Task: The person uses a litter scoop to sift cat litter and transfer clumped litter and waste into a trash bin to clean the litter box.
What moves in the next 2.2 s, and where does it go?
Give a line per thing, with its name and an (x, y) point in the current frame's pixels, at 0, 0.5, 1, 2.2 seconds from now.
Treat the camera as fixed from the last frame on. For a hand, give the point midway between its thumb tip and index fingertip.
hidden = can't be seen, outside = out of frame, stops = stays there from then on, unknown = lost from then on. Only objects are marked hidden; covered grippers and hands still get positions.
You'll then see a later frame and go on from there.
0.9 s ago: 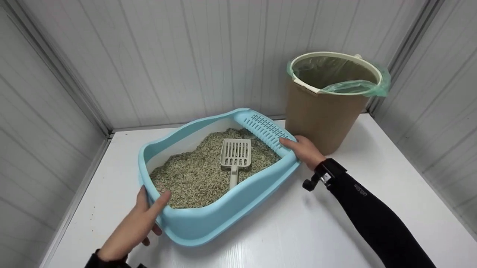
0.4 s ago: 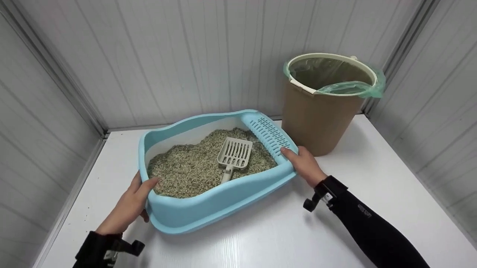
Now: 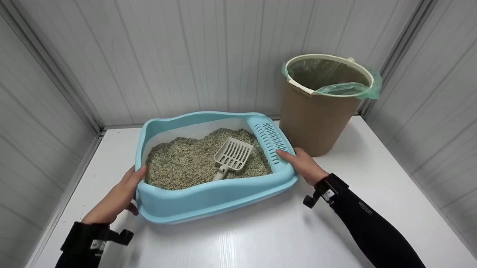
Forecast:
left hand: (140, 164) (143, 180) (132, 155) (154, 150)
right hand: (273, 152) (276, 140) (272, 161) (280, 157)

